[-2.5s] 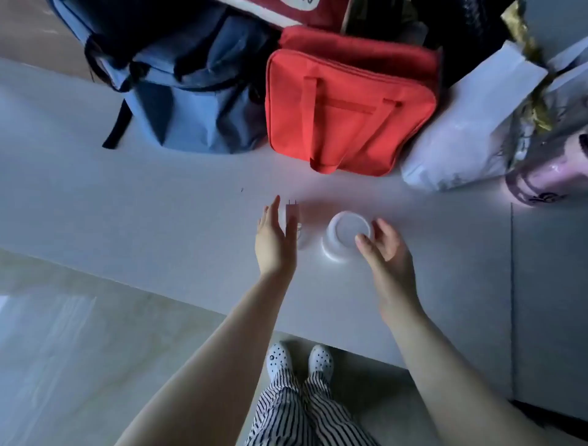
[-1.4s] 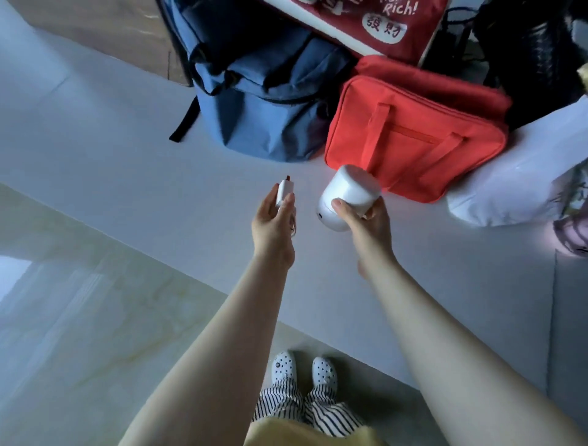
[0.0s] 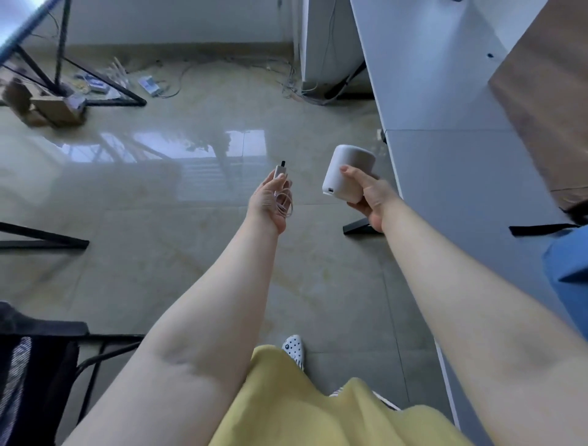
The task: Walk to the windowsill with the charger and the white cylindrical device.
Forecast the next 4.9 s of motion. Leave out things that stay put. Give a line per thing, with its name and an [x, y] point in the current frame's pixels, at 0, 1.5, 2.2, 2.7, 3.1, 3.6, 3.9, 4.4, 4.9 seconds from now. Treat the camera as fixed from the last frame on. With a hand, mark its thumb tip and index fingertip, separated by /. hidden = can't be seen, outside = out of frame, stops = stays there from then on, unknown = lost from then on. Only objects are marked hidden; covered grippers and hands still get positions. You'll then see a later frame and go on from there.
white charger with cable: [281, 179] [199, 16] outside outside outside outside outside outside outside
white cylindrical device: [348, 173] outside outside outside outside outside outside outside outside
left hand: [286, 179]/[281, 171] [200, 10]/[200, 15] outside outside outside outside outside outside outside
right hand: [342, 168]/[349, 170] [232, 4]/[240, 13] outside outside outside outside outside outside outside

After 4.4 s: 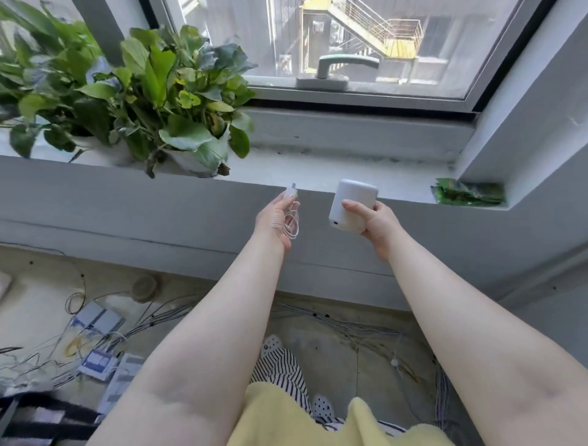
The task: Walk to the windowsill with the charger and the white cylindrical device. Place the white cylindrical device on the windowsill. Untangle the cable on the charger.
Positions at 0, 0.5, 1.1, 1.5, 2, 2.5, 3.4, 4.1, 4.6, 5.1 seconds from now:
white charger with cable: [291, 201] [296, 150] [293, 144] [296, 146] [290, 140] [286, 141] [286, 138] [275, 136] [257, 128] [282, 140]
white cylindrical device: [353, 205] [347, 151] stops
left hand: [295, 195]/[292, 192] [298, 142]/[297, 144] [295, 137]/[297, 136] [293, 141]/[307, 141] [291, 138]/[303, 145] [283, 141]/[299, 149] [285, 136]/[293, 135] [276, 135]/[281, 134] [259, 136]/[263, 137] [280, 144]/[286, 144]
right hand: [342, 202]/[351, 202] [334, 164]/[354, 147] [332, 172]/[358, 144] [312, 158]/[310, 153] [296, 142]/[300, 142] [294, 154]/[289, 148] [289, 147]/[293, 148] [326, 115]/[325, 122] [350, 110]/[345, 115] [317, 143]/[312, 141]

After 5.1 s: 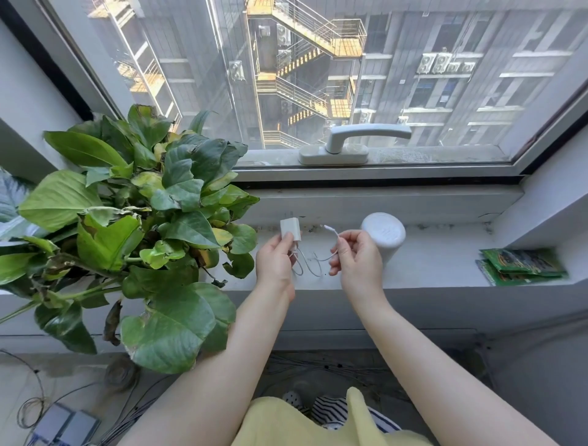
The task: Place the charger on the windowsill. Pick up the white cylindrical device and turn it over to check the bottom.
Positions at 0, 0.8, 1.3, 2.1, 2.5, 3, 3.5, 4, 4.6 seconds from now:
white charger with cable: [292, 234] [300, 243] stops
left hand: [289, 236]/[293, 230] [299, 239]/[288, 242] [294, 242]/[281, 250] [288, 241]/[286, 252] [338, 227]/[331, 231] [380, 253]/[363, 211] [390, 249]/[377, 222] [367, 208]/[372, 240] [389, 228]/[376, 227]
right hand: [341, 238]/[338, 240] [327, 249]/[325, 252] [326, 252]/[326, 249] [325, 252]/[326, 254] [358, 232]/[367, 226] [386, 264]/[390, 219] [388, 253]/[385, 225] [413, 244]/[377, 230] [392, 233]/[381, 227]

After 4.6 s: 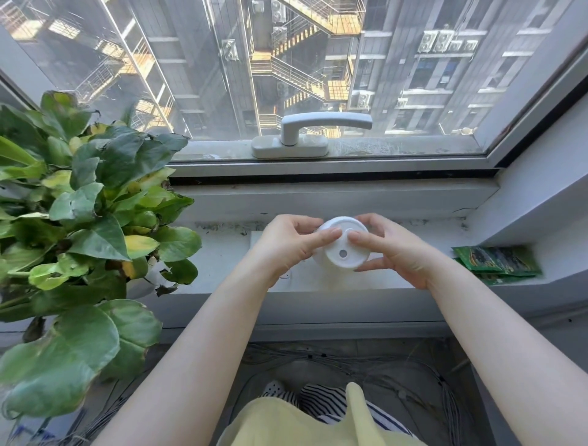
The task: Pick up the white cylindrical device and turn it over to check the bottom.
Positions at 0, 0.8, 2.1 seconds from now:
white cylindrical device: [343, 245] [329, 236] [325, 239]
left hand: [343, 230]/[335, 227] [323, 224]/[318, 231] [316, 215]/[311, 226]
right hand: [347, 235]/[341, 227] [334, 229]/[324, 233] [333, 225]/[326, 230]

